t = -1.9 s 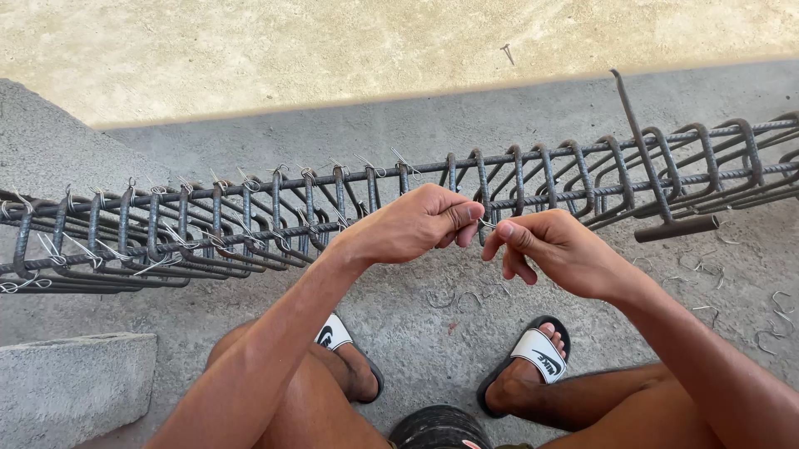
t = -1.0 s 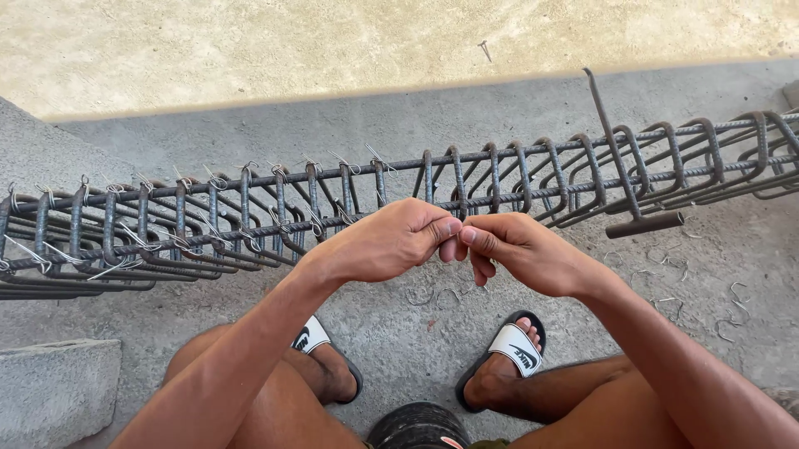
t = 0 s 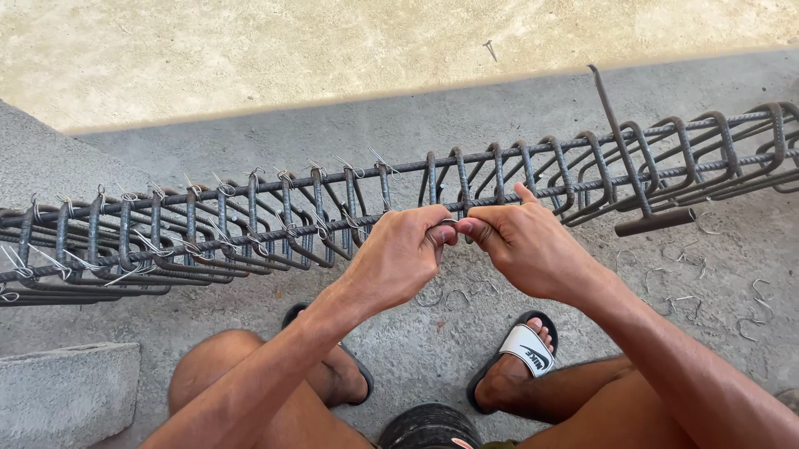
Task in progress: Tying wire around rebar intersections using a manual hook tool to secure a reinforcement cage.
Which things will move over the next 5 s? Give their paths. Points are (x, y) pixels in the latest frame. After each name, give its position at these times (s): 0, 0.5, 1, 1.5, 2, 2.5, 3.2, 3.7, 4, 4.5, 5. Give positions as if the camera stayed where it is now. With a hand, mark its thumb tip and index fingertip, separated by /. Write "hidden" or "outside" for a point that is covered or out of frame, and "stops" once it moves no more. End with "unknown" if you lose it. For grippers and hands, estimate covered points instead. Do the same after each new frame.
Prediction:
thin tie wire piece: (456, 226) (472, 247) (469, 254) (461, 233) (465, 210) (473, 290) (465, 290) (454, 229) (461, 215) (472, 230) (475, 244)
left hand: (451, 225)/(441, 255) (464, 229)/(455, 274) (461, 248)/(425, 285) (452, 217)/(444, 258) (446, 196)/(447, 242) (479, 279)/(434, 304) (461, 283)/(415, 297) (451, 209)/(420, 240) (450, 194)/(432, 232) (466, 220)/(444, 240) (472, 235)/(448, 257)
right hand: (465, 220)/(487, 254) (481, 248)/(501, 284) (473, 257)/(499, 291) (480, 234)/(477, 229) (486, 234)/(486, 229) (473, 289)/(486, 337) (469, 290)/(509, 315) (469, 246)/(483, 255) (482, 233)/(483, 236) (481, 240)/(486, 245) (482, 252)/(485, 268)

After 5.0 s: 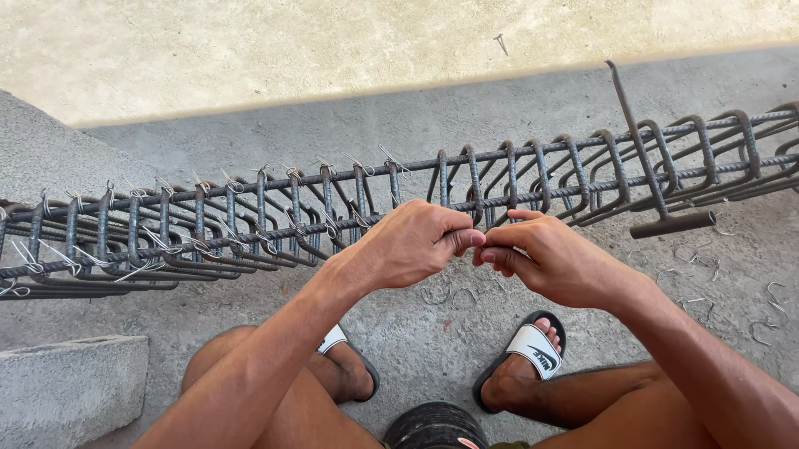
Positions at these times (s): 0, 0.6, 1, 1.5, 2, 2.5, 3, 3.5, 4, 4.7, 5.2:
thin tie wire piece: (481, 244) (471, 257) (465, 211) (464, 203) (472, 188) (462, 190) (468, 207) (461, 211) (451, 234) (464, 206) (468, 197)
left hand: (477, 235)/(452, 257) (476, 237)/(442, 271) (457, 193)/(448, 230) (451, 188)/(447, 226) (439, 176)/(445, 199) (441, 167)/(433, 197) (466, 178)/(447, 205) (458, 176)/(443, 217) (455, 199)/(427, 235) (451, 174)/(432, 216) (450, 165)/(431, 206)
right hand: (487, 252)/(490, 269) (474, 280)/(486, 295) (478, 221)/(487, 219) (479, 202)/(505, 225) (501, 209)/(506, 205) (497, 222)/(495, 214) (480, 219)/(470, 219) (475, 237)/(482, 239) (468, 255)/(473, 257) (480, 211)/(485, 225) (498, 205)/(489, 205)

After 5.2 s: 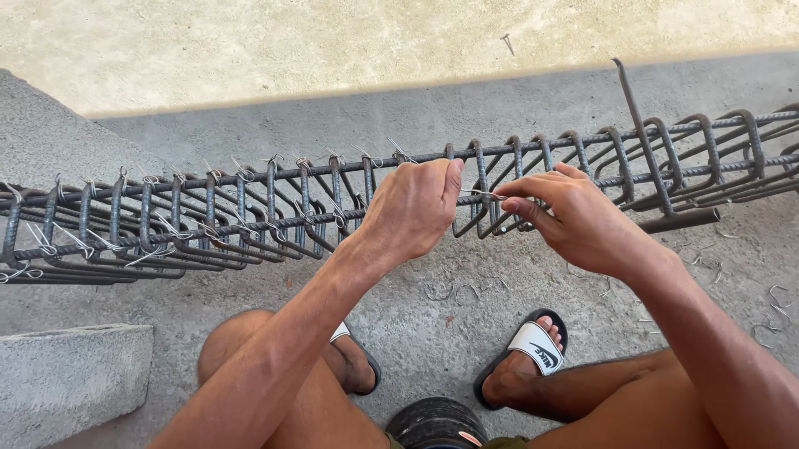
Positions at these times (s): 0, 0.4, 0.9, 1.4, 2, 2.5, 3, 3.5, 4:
T-handled metal hook tool: (645, 148) (645, 148) (653, 151) (648, 151) (508, 148) (473, 172) (488, 175) (473, 207) (468, 203)
thin tie wire piece: (478, 192) (484, 179) (450, 175) (431, 178) (429, 174) (421, 179) (408, 180) (395, 180) (395, 181)
left hand: (462, 159)/(441, 201) (449, 152)/(428, 195) (429, 148)/(412, 177) (426, 152)/(401, 176) (430, 177)/(414, 183) (422, 183)/(409, 186) (407, 186)/(394, 188) (396, 185)/(379, 188) (398, 186)/(381, 189)
right hand: (509, 201)/(499, 201) (539, 200)/(537, 192) (652, 162)/(687, 139) (658, 192)/(686, 161) (532, 189)/(524, 157) (499, 212)/(486, 184) (506, 233)/(499, 196) (485, 268)/(486, 233) (479, 260)/(481, 226)

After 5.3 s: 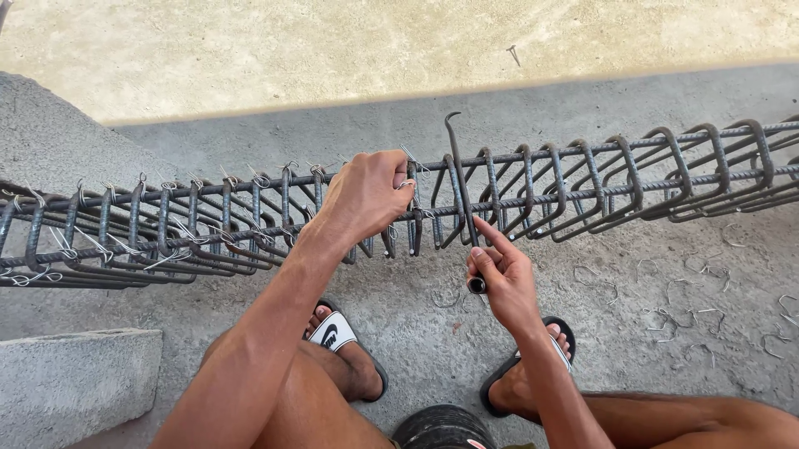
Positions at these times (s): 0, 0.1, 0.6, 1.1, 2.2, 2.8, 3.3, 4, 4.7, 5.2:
T-handled metal hook tool: (464, 196) (466, 192) (465, 195) (462, 197) (577, 140) (564, 165) (580, 146) stops
thin tie wire piece: (407, 183) (407, 183) (408, 183) (408, 181) (410, 170) (408, 192) (453, 200) (481, 175) (464, 192) (455, 187)
left hand: (409, 189)/(394, 191) (409, 189)/(394, 192) (409, 189)/(394, 191) (410, 187)/(394, 190) (413, 176)/(394, 190) (412, 139)/(406, 190) (456, 144)/(453, 188) (457, 116)/(446, 144) (439, 176)/(438, 179) (432, 168)/(437, 174)
right hand: (478, 250)/(476, 218) (481, 247)/(479, 215) (474, 250)/(475, 218) (474, 250)/(474, 218) (587, 182)/(580, 151) (583, 206)/(585, 166) (555, 181)/(542, 169) (525, 198)/(518, 196) (485, 209)/(486, 212) (476, 204)/(486, 206)

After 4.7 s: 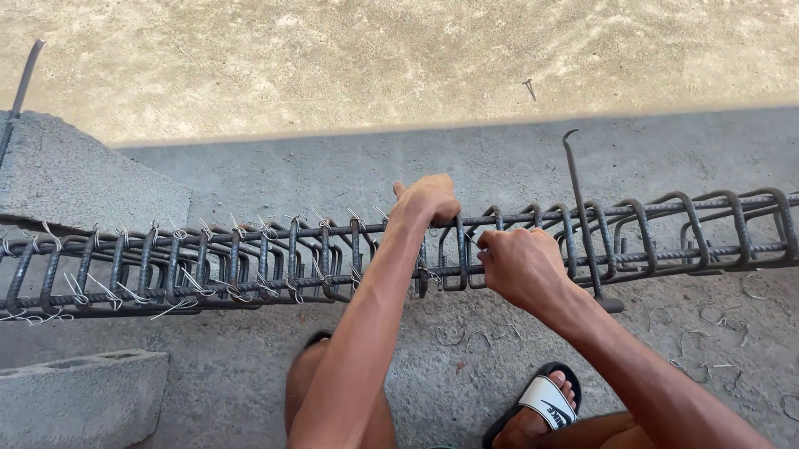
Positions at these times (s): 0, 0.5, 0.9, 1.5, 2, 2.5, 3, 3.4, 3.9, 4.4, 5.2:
T-handled metal hook tool: (583, 222) (583, 222) (583, 222) (583, 222) (583, 222) (583, 222) (583, 222) (577, 210) (575, 206) (579, 211) (578, 215)
thin tie wire piece: (466, 231) (456, 225) (454, 222) (459, 223) (464, 225) (468, 214) hidden hidden hidden hidden hidden
left hand: (440, 212)/(440, 213) (433, 203)/(438, 209) (435, 199)/(437, 200) (452, 208)/(454, 200) (445, 221)/(444, 207) (470, 211)/(450, 190) (478, 209)/(456, 180) (460, 194)/(465, 162) (458, 194)/(443, 191) (469, 193)/(447, 187) (472, 190)/(450, 184)
right hand: (486, 254)/(486, 255) (476, 247)/(487, 249) (477, 242)/(488, 249) (483, 227)/(476, 225) (480, 229)/(482, 231) (483, 210)/(486, 219) (523, 180)/(528, 187) (574, 212)/(581, 212) (576, 236)/(581, 234) (589, 230)/(601, 232) (590, 230)/(601, 231)

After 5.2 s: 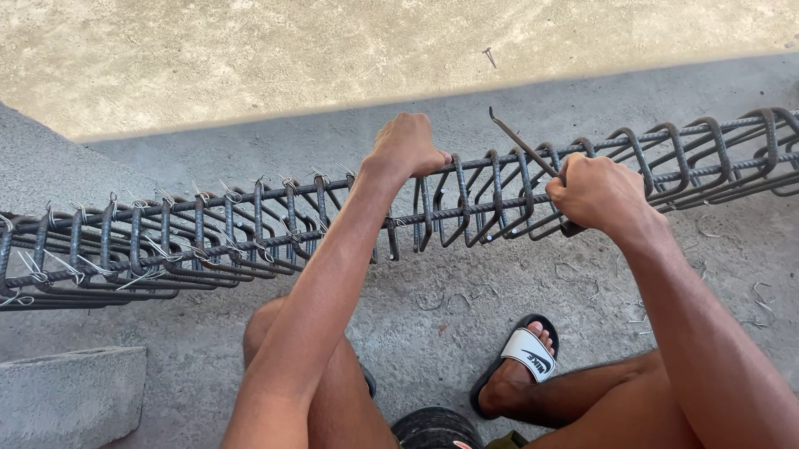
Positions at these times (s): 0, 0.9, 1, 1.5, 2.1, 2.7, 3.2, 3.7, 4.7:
T-handled metal hook tool: (542, 163) (541, 231) (524, 226) (475, 197) (478, 220) (477, 253) (482, 257) (475, 271) (486, 269)
left hand: (443, 159)/(422, 156) (418, 152)/(422, 149) (434, 157)/(425, 147) (444, 155)/(426, 146) (445, 156)/(426, 146) (455, 158)/(418, 151) (450, 162)/(438, 163) (444, 162)/(432, 168) (439, 157)/(415, 153)
right hand: (557, 187)/(567, 188) (584, 246)/(598, 257) (562, 231)/(580, 252) (520, 200)/(546, 240) (507, 239)/(531, 242) (509, 334)/(519, 262) (519, 344)/(522, 272) (494, 356)/(507, 288) (521, 345)/(504, 302)

